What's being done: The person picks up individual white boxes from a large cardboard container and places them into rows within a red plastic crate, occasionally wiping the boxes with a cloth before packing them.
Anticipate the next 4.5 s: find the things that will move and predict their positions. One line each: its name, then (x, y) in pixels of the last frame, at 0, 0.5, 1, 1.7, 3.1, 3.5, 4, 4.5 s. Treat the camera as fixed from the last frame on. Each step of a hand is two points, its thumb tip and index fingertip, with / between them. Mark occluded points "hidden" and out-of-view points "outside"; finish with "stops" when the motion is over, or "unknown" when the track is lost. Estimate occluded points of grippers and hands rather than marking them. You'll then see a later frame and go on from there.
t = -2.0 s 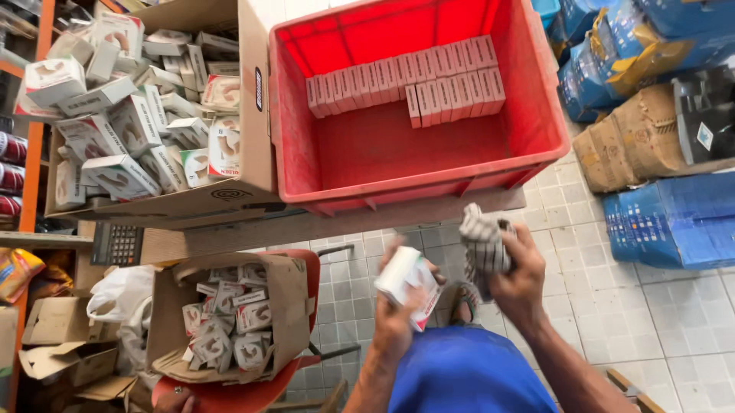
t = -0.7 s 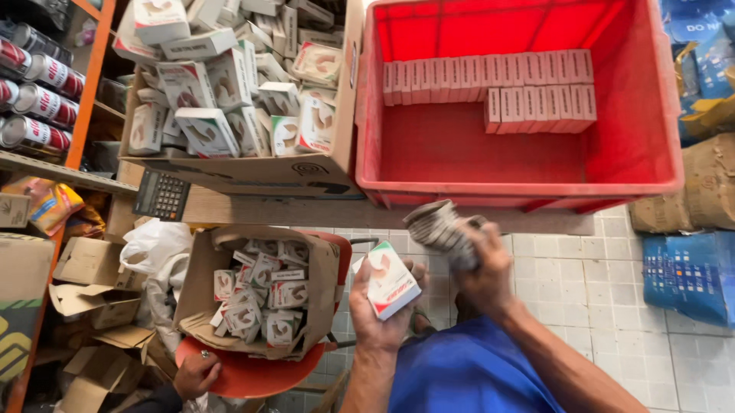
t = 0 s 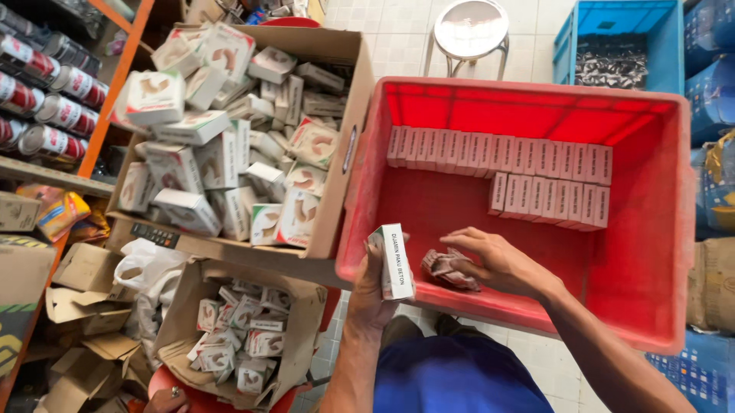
small white cable clip box: (392, 263) (440, 232) (453, 217) (454, 200) (486, 184) stops
left hand: (371, 250)/(405, 241) (442, 220)/(443, 237) (445, 203)/(444, 223) (444, 201)/(444, 202) (466, 189)/(459, 194) (383, 182)/(393, 217) (292, 216)/(300, 248) (284, 207)/(290, 230)
right hand: (453, 269)/(441, 247) (463, 235)/(461, 206) (461, 240)/(469, 226) (458, 208)/(487, 207) (482, 240)/(486, 237) (362, 128)/(368, 136) (277, 85)/(277, 63) (299, 90)/(309, 85)

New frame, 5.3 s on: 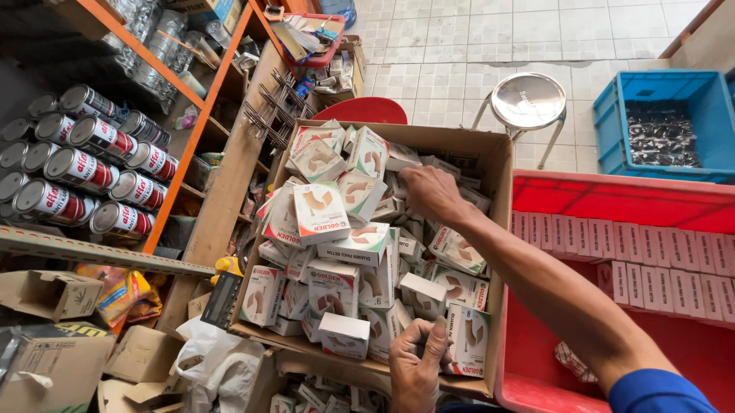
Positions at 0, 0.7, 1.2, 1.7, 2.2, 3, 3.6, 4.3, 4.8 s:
checkered cloth: (574, 363) (574, 363) (573, 356) (571, 349) outside outside outside outside outside
small white cable clip box: hidden hidden (506, 325) outside outside outside outside outside outside
left hand: (444, 330)/(448, 354) (443, 330)/(449, 353) (484, 319)/(478, 276) (478, 404)/(526, 369) outside outside outside outside outside
right hand: (413, 186)/(414, 199) (421, 177)/(405, 182) (553, 337)/(551, 328) (582, 374)/(558, 365) outside outside outside outside outside

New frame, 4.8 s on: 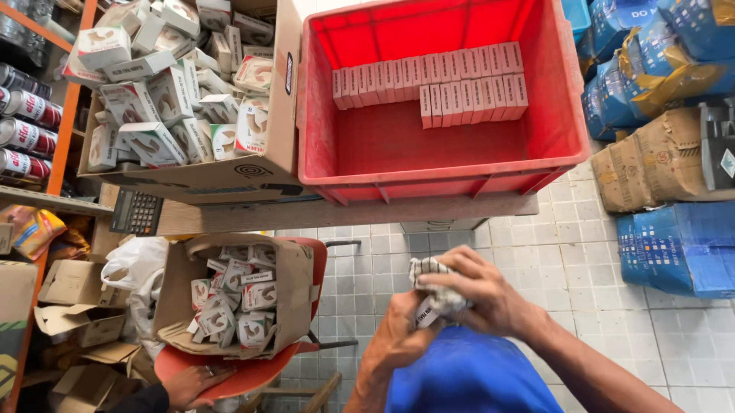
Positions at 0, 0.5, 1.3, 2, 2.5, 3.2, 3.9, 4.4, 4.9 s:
checkered cloth: (436, 287) (464, 265) (418, 279) (414, 229) (450, 193) (488, 191) stops
small white cable clip box: (428, 312) (379, 277) (371, 273) (323, 202) (353, 145) (403, 121) (419, 114) (414, 103) (414, 103)
left hand: (446, 321)/(445, 318) (382, 278)/(368, 243) (361, 266)/(372, 256) (294, 203)/(315, 205) (328, 125)/(360, 122) (398, 113)/(405, 125) (422, 113)/(414, 112) (396, 106)/(395, 110) (270, 120)/(295, 153)
right hand: (445, 313)/(424, 285) (458, 286)/(456, 263) (397, 305)/(392, 280) (411, 209)/(399, 192) (436, 168)/(429, 157) (406, 124)/(413, 139) (419, 132)/(425, 140) (390, 90)/(391, 84) (229, 46)/(235, 45)

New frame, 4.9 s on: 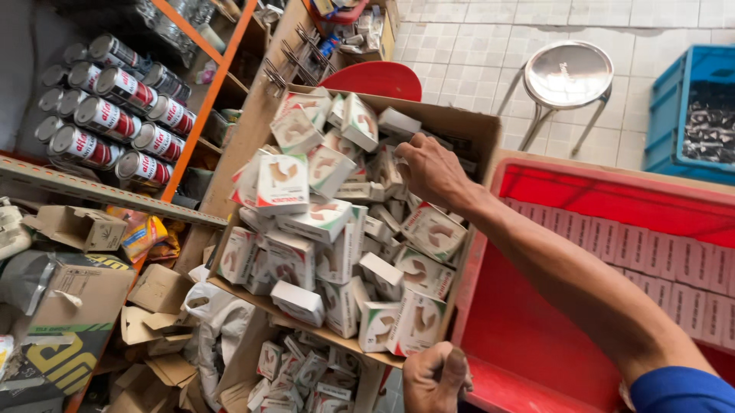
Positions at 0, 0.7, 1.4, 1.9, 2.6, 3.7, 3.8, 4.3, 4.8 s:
checkered cloth: (650, 411) (650, 411) (650, 411) (650, 411) (650, 411) outside outside outside outside
small white cable clip box: hidden (497, 233) (441, 210) stops
small white cable clip box: hidden hidden hidden (368, 232) (422, 269) outside outside outside outside
left hand: (458, 355)/(468, 390) (449, 314)/(448, 286) (369, 348)/(372, 327) (371, 336)/(363, 317) (442, 304)/(379, 255) outside outside outside outside
right hand: (404, 171)/(409, 169) (517, 214)/(503, 201) (358, 244)/(366, 194) (386, 234)/(404, 191) (601, 338)/(609, 324) outside outside outside outside

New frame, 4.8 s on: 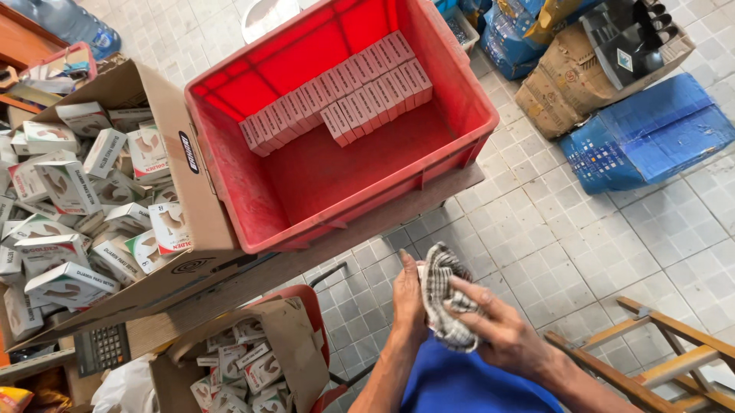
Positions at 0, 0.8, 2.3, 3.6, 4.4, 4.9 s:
checkered cloth: (448, 296) (452, 259) (467, 257) (463, 266) (438, 184) (407, 146)
small white cable clip box: (423, 287) (427, 268) (439, 269) (429, 269) (403, 244) (323, 181)
left hand: (404, 260)/(433, 278) (438, 273)/(455, 259) (440, 273)/(462, 249) (410, 250)/(441, 250) (384, 227)/(402, 235) (306, 167)/(327, 177)
right hand: (466, 329)/(454, 304) (452, 286)/(443, 253) (467, 281)/(467, 248) (469, 292)/(459, 270) (432, 200)/(422, 183) (404, 168)/(403, 149)

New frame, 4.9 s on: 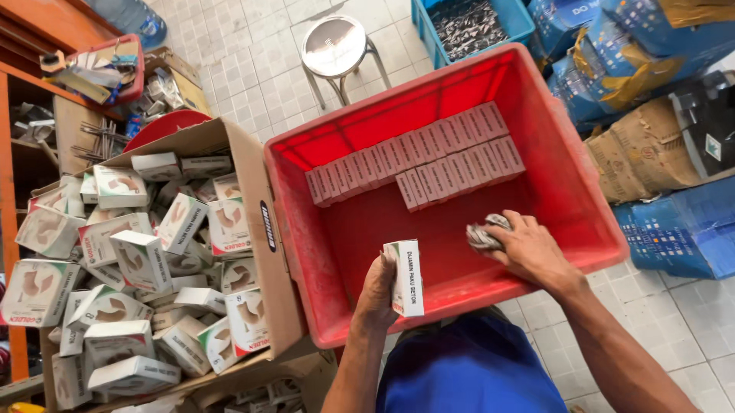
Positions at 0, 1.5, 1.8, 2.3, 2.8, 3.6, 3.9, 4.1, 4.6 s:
checkered cloth: (487, 233) (500, 240) stops
small white cable clip box: (405, 278) (391, 204) (392, 212) (396, 204) (395, 201) (395, 201) (395, 200) (391, 200) hidden
left hand: (391, 261)/(408, 270) (375, 194)/(379, 224) (375, 203)/(381, 228) (389, 204)/(386, 214) (401, 200)/(391, 199) (404, 200)/(395, 199) (403, 203)/(395, 199) (403, 200)/(396, 196) (379, 213)/(377, 203)
right hand: (487, 264)/(486, 240) (396, 231)/(396, 222) (405, 249)/(397, 237) (406, 262)/(407, 240) (407, 248)/(408, 231) (451, 248)/(459, 238) (472, 233)/(486, 229) (469, 235)/(484, 227) (340, 240)/(347, 234)

